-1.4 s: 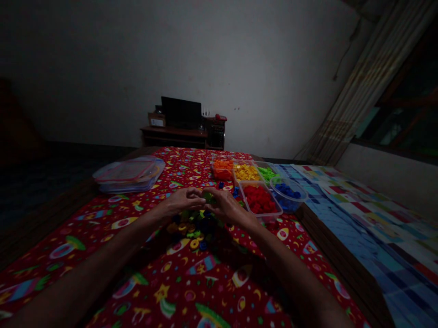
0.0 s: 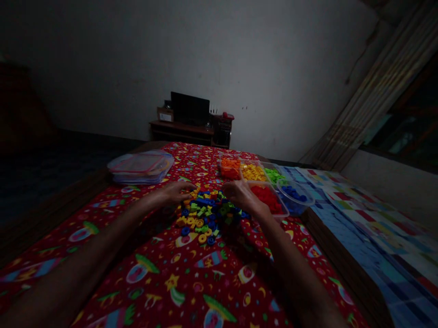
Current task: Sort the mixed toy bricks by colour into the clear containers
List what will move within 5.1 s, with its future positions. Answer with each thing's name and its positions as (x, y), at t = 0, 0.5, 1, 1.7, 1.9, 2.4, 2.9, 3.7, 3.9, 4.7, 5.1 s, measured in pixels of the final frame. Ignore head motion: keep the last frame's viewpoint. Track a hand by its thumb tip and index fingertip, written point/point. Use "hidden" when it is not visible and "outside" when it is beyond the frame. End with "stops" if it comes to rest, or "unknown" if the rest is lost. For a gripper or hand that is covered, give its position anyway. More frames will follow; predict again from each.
yellow toy brick: hidden hidden hidden hidden hidden hidden hidden hidden hidden (206, 189) (240, 168)
left hand: (193, 196)/(195, 191) (193, 208)/(191, 206) (201, 214)/(205, 210) (202, 208)/(204, 203) (202, 205)/(204, 202) (197, 190)/(197, 192) (194, 199)/(196, 192) (196, 202)/(200, 198) (195, 199)/(197, 197) (203, 189)/(201, 179) (198, 184)/(198, 179)
right hand: (229, 196)/(221, 196) (229, 202)/(224, 203) (224, 206)/(223, 199) (221, 202)/(222, 201) (246, 182)/(245, 181) (275, 164)/(276, 164) (229, 194)/(225, 195) (223, 199)/(220, 203) (224, 197)/(221, 202) (205, 196)/(200, 187) (236, 171)/(233, 167)

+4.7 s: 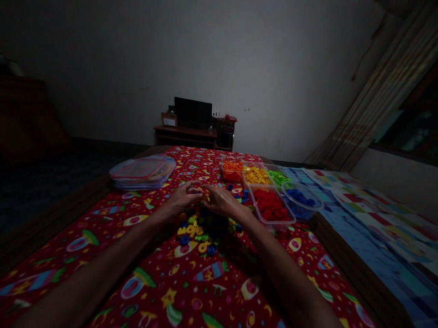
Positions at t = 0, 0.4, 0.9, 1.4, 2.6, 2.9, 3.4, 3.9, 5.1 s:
yellow toy brick: (207, 194) (242, 171) hidden hidden hidden hidden hidden hidden hidden
blue toy brick: hidden hidden hidden hidden (191, 194) (191, 195) (197, 188) (253, 178) hidden
left hand: (203, 194)/(202, 183) (198, 189)/(199, 184) (196, 196)/(204, 190) (199, 194)/(203, 192) (189, 189)/(191, 189) (192, 199)/(197, 192) (199, 191)/(196, 182) (205, 190)/(205, 190) (210, 215)/(208, 200)
right hand: (205, 202)/(200, 192) (238, 175)/(234, 171) (225, 186)/(222, 188) (217, 195)/(214, 193) (253, 166)/(254, 168) (231, 174)/(229, 174) (209, 192)/(203, 188) (253, 183)/(249, 182) (212, 210)/(209, 207)

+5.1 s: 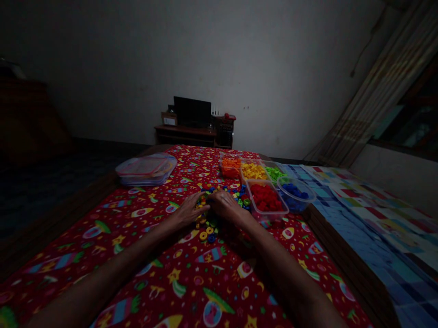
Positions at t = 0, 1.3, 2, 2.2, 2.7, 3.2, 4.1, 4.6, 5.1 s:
left hand: (209, 207)/(207, 194) (195, 206)/(198, 208) (193, 205)/(197, 201) (190, 209)/(194, 206) (194, 212)/(195, 209) (195, 206)/(198, 203) (196, 202)/(198, 200) (189, 198)/(192, 196) (188, 200)/(193, 196)
right hand: (211, 203)/(207, 200) (245, 184)/(243, 182) (238, 186)/(233, 188) (219, 207)/(215, 210) (221, 202)/(210, 197) (225, 199)/(224, 198) (219, 197)/(219, 196) (251, 180)/(248, 175) unknown

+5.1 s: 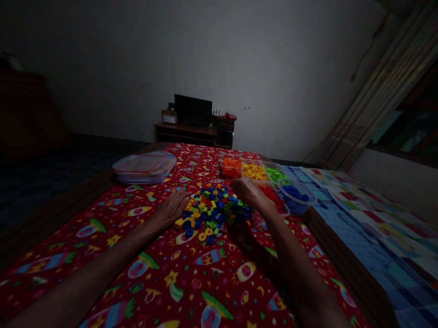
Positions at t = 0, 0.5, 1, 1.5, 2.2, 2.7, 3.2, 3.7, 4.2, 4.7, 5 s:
left hand: (188, 200)/(193, 195) (195, 205)/(197, 200) (195, 204)/(198, 200) (195, 204)/(197, 201) (194, 204)/(198, 201) (194, 197)/(197, 192) (208, 186)/(207, 184) (212, 185)/(213, 182) (218, 184)/(217, 175) (208, 191)/(212, 190) (210, 194)/(213, 191)

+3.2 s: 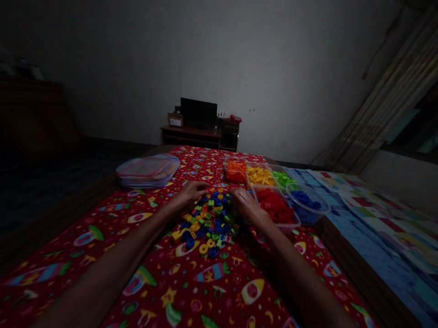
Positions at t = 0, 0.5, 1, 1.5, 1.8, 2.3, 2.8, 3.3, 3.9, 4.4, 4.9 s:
left hand: (211, 191)/(211, 188) (215, 190)/(216, 186) (222, 190)/(221, 179) (211, 196)/(216, 195) (213, 199)/(217, 196) (201, 197)/(207, 195) (203, 193)/(207, 189) (205, 194)/(208, 192) (206, 208)/(206, 197) (233, 246)/(233, 240) (218, 213)/(214, 196)
right hand: (236, 200)/(229, 199) (237, 201)/(234, 200) (223, 196)/(219, 186) (261, 181)/(260, 180) (260, 181)/(258, 180) (227, 197)/(225, 202) (211, 198)/(211, 195) (247, 188)/(244, 188) (256, 203)/(251, 205) (239, 205)/(236, 205) (225, 211)/(218, 204)

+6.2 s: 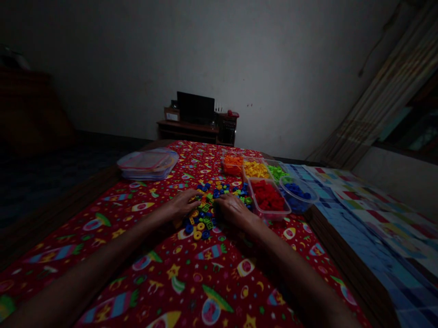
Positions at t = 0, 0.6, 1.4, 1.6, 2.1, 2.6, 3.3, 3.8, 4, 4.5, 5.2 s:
left hand: (201, 201)/(204, 197) (217, 216)/(219, 215) (219, 224)/(222, 214) (212, 217)/(214, 211) (201, 207)/(207, 206) (197, 200)/(202, 201) (189, 196)/(188, 192) (186, 209)/(189, 204) (188, 210)/(190, 206) (200, 206)/(203, 200) (211, 211)/(209, 215)
right hand: (223, 207)/(215, 203) (235, 192)/(227, 190) (229, 196)/(224, 193) (228, 202)/(221, 199) (223, 207)/(217, 207) (265, 173)/(259, 171) (248, 186)/(245, 192) (208, 233)/(207, 230) (210, 229)/(207, 228) (214, 215)/(210, 209) (214, 216)/(213, 213)

